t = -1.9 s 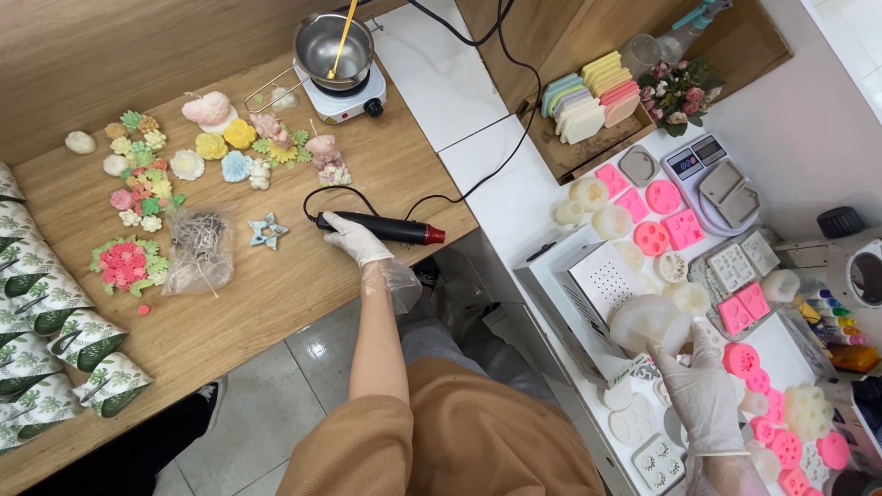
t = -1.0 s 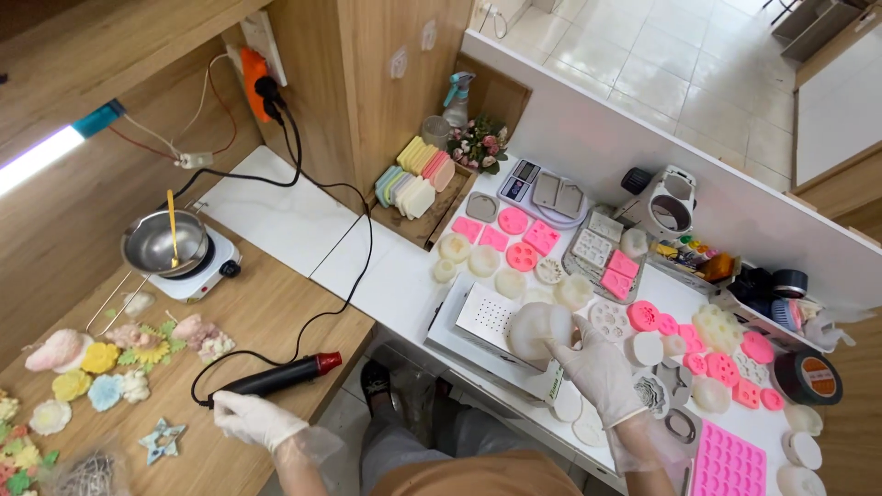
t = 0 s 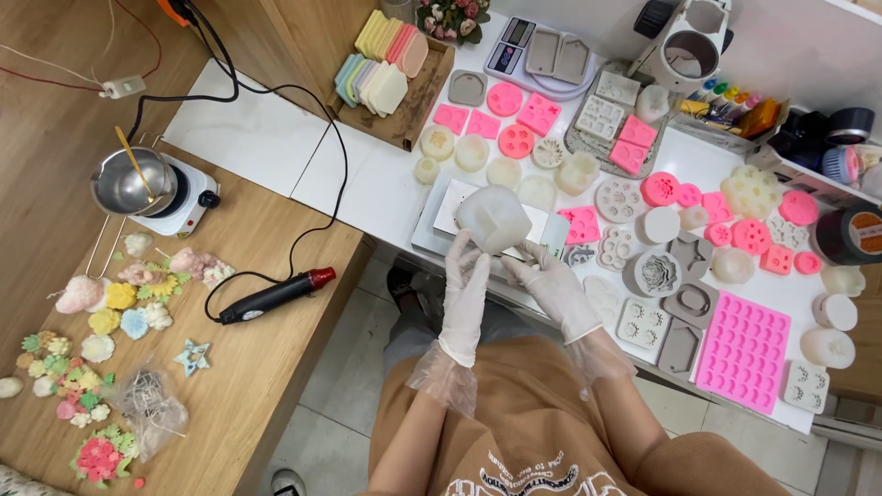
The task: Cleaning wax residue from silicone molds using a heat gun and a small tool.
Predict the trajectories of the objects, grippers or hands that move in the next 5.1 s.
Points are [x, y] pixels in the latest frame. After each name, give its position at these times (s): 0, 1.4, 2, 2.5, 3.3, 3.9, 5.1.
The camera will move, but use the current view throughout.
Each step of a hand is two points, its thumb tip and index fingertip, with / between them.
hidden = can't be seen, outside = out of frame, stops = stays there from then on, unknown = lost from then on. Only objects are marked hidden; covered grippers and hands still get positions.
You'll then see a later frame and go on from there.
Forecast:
large translucent silicone mold: [493, 220] [486, 232] [488, 235] [485, 238] [488, 240] [488, 242] [495, 243]
small white tissue wad: hidden [506, 246] [524, 234] [502, 242] [509, 254] hidden [526, 245]
left hand: [485, 262]/[468, 236] [484, 259]/[453, 229] [483, 261]/[470, 239] [484, 260]/[478, 246] [481, 265]/[479, 250] [482, 263]/[480, 250] [489, 259]/[487, 246]
right hand: [507, 263]/[516, 244] [502, 248]/[510, 233] [515, 239]/[518, 226] [500, 252]/[501, 239] [499, 258]/[499, 247] [507, 273]/[488, 258] [526, 254]/[524, 245]

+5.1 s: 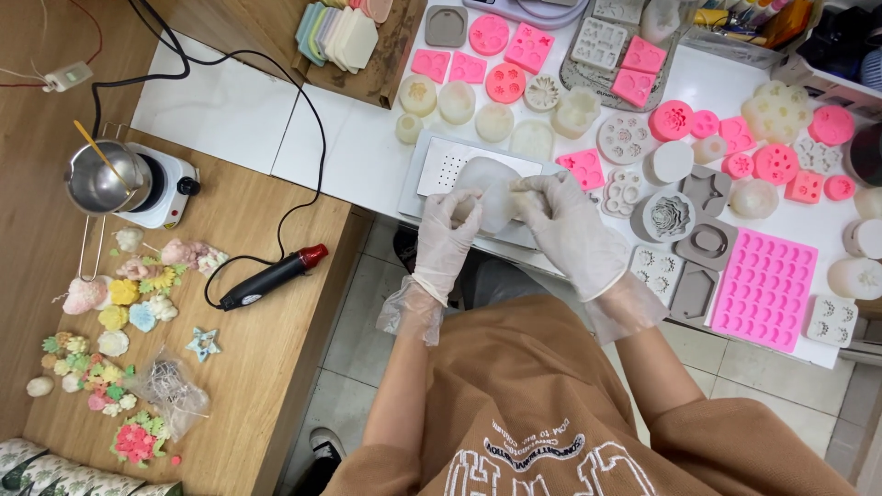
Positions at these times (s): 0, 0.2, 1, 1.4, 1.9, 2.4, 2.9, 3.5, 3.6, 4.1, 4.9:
small white tissue wad: [520, 192] [504, 200] [527, 207] [524, 204] hidden hidden hidden hidden hidden hidden [534, 202]
left hand: [482, 211]/[479, 195] [484, 213]/[480, 196] [487, 214]/[483, 197] [505, 228]/[486, 202] [491, 218]/[484, 202] [484, 221]/[480, 208] [488, 212]/[482, 199] [482, 213]/[476, 209] [482, 208]/[478, 205] [489, 204]/[485, 201] [476, 197]/[475, 193]
right hand: [520, 202]/[518, 191] [496, 209]/[500, 196] [506, 207]/[512, 206] [507, 208]/[510, 200] [501, 217]/[504, 204] [493, 222]/[497, 206] [497, 214]/[503, 202] [495, 221]/[499, 207] [494, 217]/[499, 206] [497, 210]/[499, 202] [507, 197]/[509, 198]

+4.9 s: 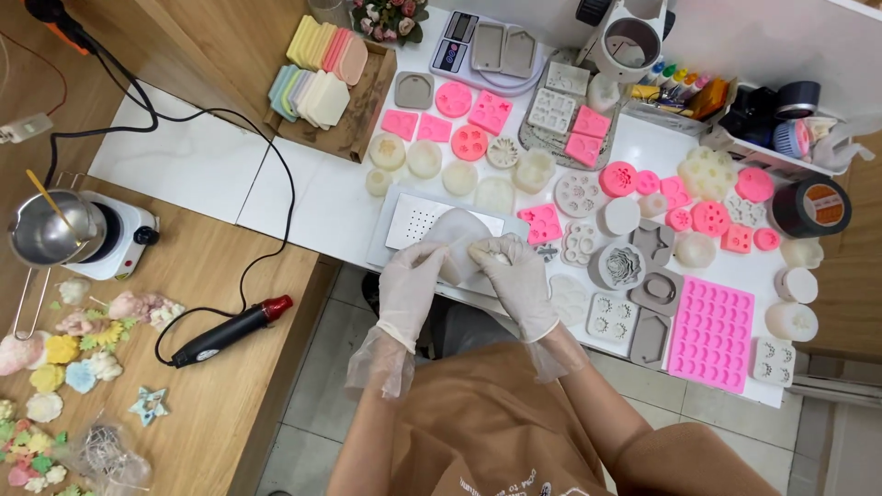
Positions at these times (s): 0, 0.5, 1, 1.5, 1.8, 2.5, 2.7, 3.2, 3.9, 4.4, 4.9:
small white tissue wad: [499, 258] [483, 262] [481, 265] [486, 264] [501, 267] [506, 274] [508, 276] [512, 281] [461, 277] [452, 285] [459, 275]
left hand: [444, 252]/[444, 249] [450, 256]/[448, 251] [455, 258]/[451, 251] [453, 259]/[451, 252] [450, 259]/[449, 254] [431, 253]/[429, 235] [429, 254]/[417, 228] [432, 265]/[400, 236] [437, 269]/[421, 240] [442, 274]/[419, 245] [442, 275]/[416, 243]
right hand: [473, 253]/[475, 253] [461, 261]/[465, 249] [462, 262]/[464, 253] [470, 258]/[473, 254] [481, 260]/[482, 259] [551, 304]/[533, 298] [548, 324]/[571, 337] [494, 283]/[503, 271] [455, 280]/[455, 267] stops

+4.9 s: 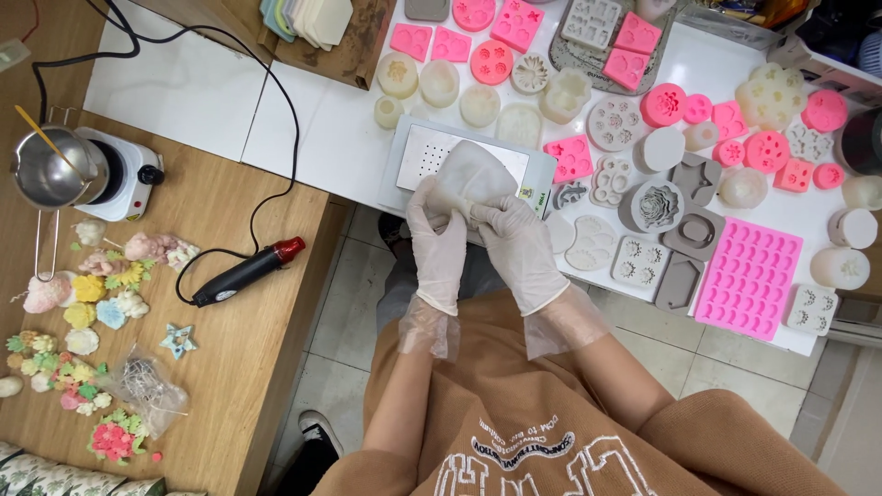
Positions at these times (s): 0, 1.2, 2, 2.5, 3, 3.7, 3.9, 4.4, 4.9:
small white tissue wad: [477, 214] [478, 205] [479, 208] [479, 210] [483, 207] [513, 191] [536, 174] [523, 167] [498, 172]
left hand: [458, 213]/[430, 179] [448, 205]/[457, 205] [449, 206]/[459, 206] [440, 200]/[446, 191] [442, 201]/[450, 192] [444, 200]/[450, 189] [439, 199]/[444, 189] [444, 199]/[449, 190] [447, 199]/[454, 195]
right hand: [474, 225]/[469, 210] [483, 220]/[482, 205] [471, 226]/[481, 227] [477, 224]/[481, 195] [467, 208]/[485, 204] [496, 192]/[509, 178] [527, 176]/[532, 154] [511, 160]/[519, 151] [492, 180]/[497, 163]

